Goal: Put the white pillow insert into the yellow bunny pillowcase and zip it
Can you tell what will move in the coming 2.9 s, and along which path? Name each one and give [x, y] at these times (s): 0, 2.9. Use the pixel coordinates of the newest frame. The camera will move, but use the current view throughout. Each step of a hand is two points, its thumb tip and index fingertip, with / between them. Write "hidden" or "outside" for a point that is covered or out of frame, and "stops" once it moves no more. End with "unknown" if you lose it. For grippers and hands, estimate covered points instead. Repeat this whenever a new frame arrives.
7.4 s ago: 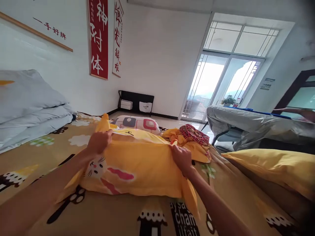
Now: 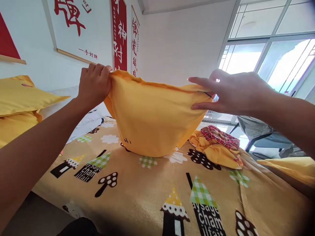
yellow bunny pillowcase with pillow: [155, 115] [180, 178]
left hand: [109, 77]/[108, 69] [123, 155]/[119, 166]
right hand: [193, 105]/[196, 79] [172, 121]/[172, 116]

